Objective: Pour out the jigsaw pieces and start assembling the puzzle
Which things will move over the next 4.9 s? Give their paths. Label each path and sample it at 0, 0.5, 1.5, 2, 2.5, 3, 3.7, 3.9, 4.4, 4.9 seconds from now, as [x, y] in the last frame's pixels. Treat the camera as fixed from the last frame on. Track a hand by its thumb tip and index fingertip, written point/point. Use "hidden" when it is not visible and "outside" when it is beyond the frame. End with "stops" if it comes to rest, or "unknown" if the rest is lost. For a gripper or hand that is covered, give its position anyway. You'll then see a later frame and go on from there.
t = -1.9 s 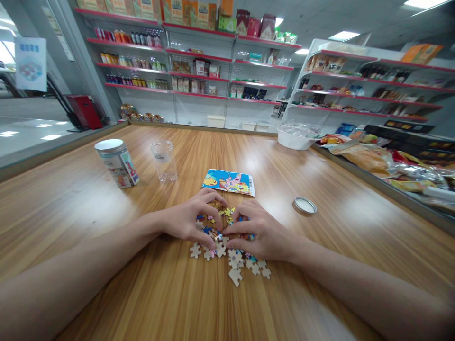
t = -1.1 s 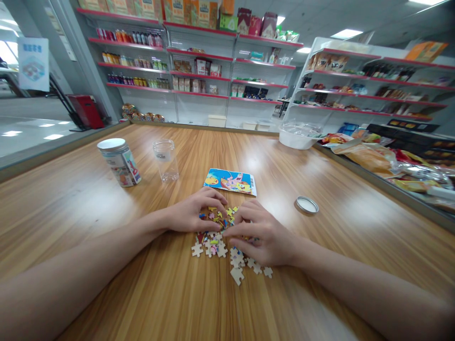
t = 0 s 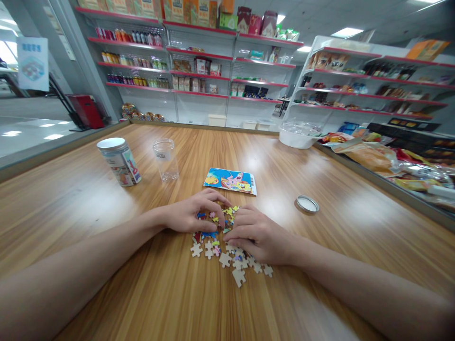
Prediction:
left hand: [220, 233]/[225, 230] [213, 257]/[226, 244] [220, 244]/[225, 240] [217, 239]/[220, 237] [209, 267]/[220, 249] [206, 267]/[216, 255] [207, 269]/[217, 252] [207, 267]/[216, 251] [209, 264]/[218, 245] [210, 261]/[218, 245]
right hand: [231, 241]/[226, 246] [232, 247]/[230, 251] [238, 241]/[234, 247] [239, 238]/[228, 245] [233, 266]/[231, 262] [233, 277]/[236, 263] [232, 264]/[230, 255] [229, 265]/[222, 260] [225, 269]/[223, 264] [224, 267]/[228, 260]

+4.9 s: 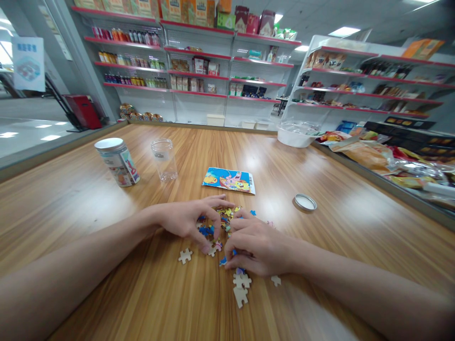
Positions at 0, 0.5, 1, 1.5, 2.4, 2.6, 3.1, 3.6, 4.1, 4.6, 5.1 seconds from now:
wooden-backed edge jigsaw piece: hidden hidden hidden hidden hidden [185, 241] [185, 241] [185, 241] [185, 241] [187, 238] [197, 223]
left hand: [208, 260]/[216, 244] [208, 259]/[217, 243] [210, 257]/[217, 245] [215, 242]/[217, 241] [195, 235]/[196, 230] [196, 227]/[196, 226] [201, 208]/[197, 207] [198, 208]/[189, 200] [187, 223]/[182, 216] [182, 251]/[182, 234] [190, 229]/[186, 227]
right hand: [223, 266]/[227, 258] [222, 257]/[218, 251] [227, 237]/[229, 243] [228, 237]/[231, 243] [226, 235]/[226, 240] [227, 236]/[227, 240] [226, 235]/[227, 239] [227, 236]/[227, 239] stops

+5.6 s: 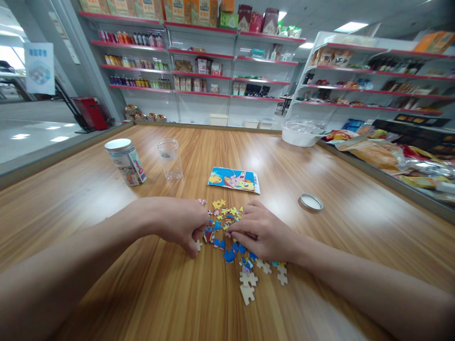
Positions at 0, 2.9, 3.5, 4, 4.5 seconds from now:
left hand: [192, 253]/[192, 244] [229, 231]/[237, 201] [229, 232]/[238, 202] [236, 256]/[254, 238] [241, 254]/[260, 235]

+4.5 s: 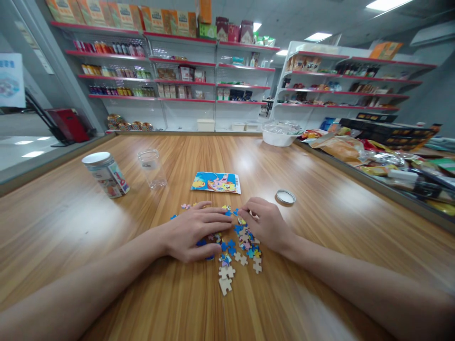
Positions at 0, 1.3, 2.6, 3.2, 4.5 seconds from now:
left hand: [221, 250]/[238, 231] [216, 251]/[231, 236] [212, 244]/[223, 239] [211, 247]/[225, 241] [213, 230]/[221, 207]
right hand: [239, 207]/[241, 216] [231, 228]/[236, 223] [234, 229]/[227, 227] [228, 234]/[221, 228] [255, 235]/[254, 220]

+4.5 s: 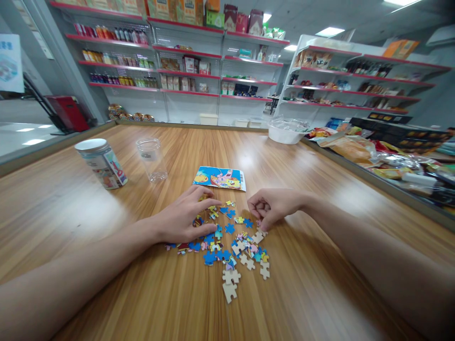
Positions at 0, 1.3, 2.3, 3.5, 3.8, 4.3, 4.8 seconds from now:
pink jigsaw piece: [259, 223] [251, 201] [250, 204] stops
left hand: [216, 228]/[226, 205] [213, 220]/[225, 207] [213, 214]/[222, 207] [213, 215]/[222, 207] [218, 236]/[231, 227] [223, 254]/[232, 246] [223, 241]/[225, 244]
right hand: [262, 236]/[261, 220] [245, 201]/[251, 202] [260, 225]/[256, 217] [261, 246]/[253, 233] [247, 247]/[245, 238] [250, 239]/[253, 232] [250, 246]/[234, 238]

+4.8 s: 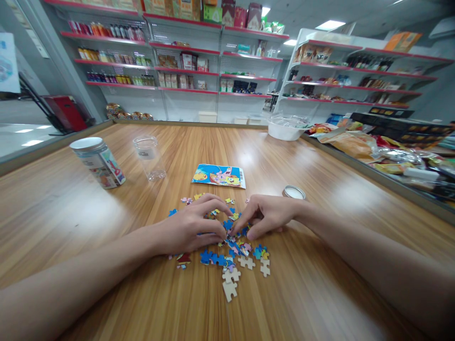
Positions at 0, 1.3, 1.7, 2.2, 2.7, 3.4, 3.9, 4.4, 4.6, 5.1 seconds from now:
blue and yellow corner jigsaw piece: [230, 291] [230, 291] [230, 291] [230, 291] [230, 291] [230, 291] [230, 291] [229, 309] [234, 291] [234, 291]
blue and pink jigsaw piece: [228, 275] [228, 275] [228, 275] [228, 271] [224, 265] [226, 267] [223, 276] stops
left hand: [222, 239]/[225, 242] [217, 262]/[228, 256] [215, 260]/[221, 251] [213, 260]/[216, 258] [215, 270]/[218, 260] [215, 264]/[215, 263] [213, 263]/[216, 262] [213, 263]/[217, 264] [212, 263]/[217, 263] [212, 261]/[217, 260]
right hand: [250, 243]/[234, 236] [253, 268]/[247, 265] [254, 293]/[249, 276] [237, 277]/[231, 269] [226, 260]/[226, 264] [232, 253]/[235, 260] [233, 261]/[244, 255] [232, 304]/[244, 296] [258, 275]/[265, 254] [264, 274]/[264, 253]

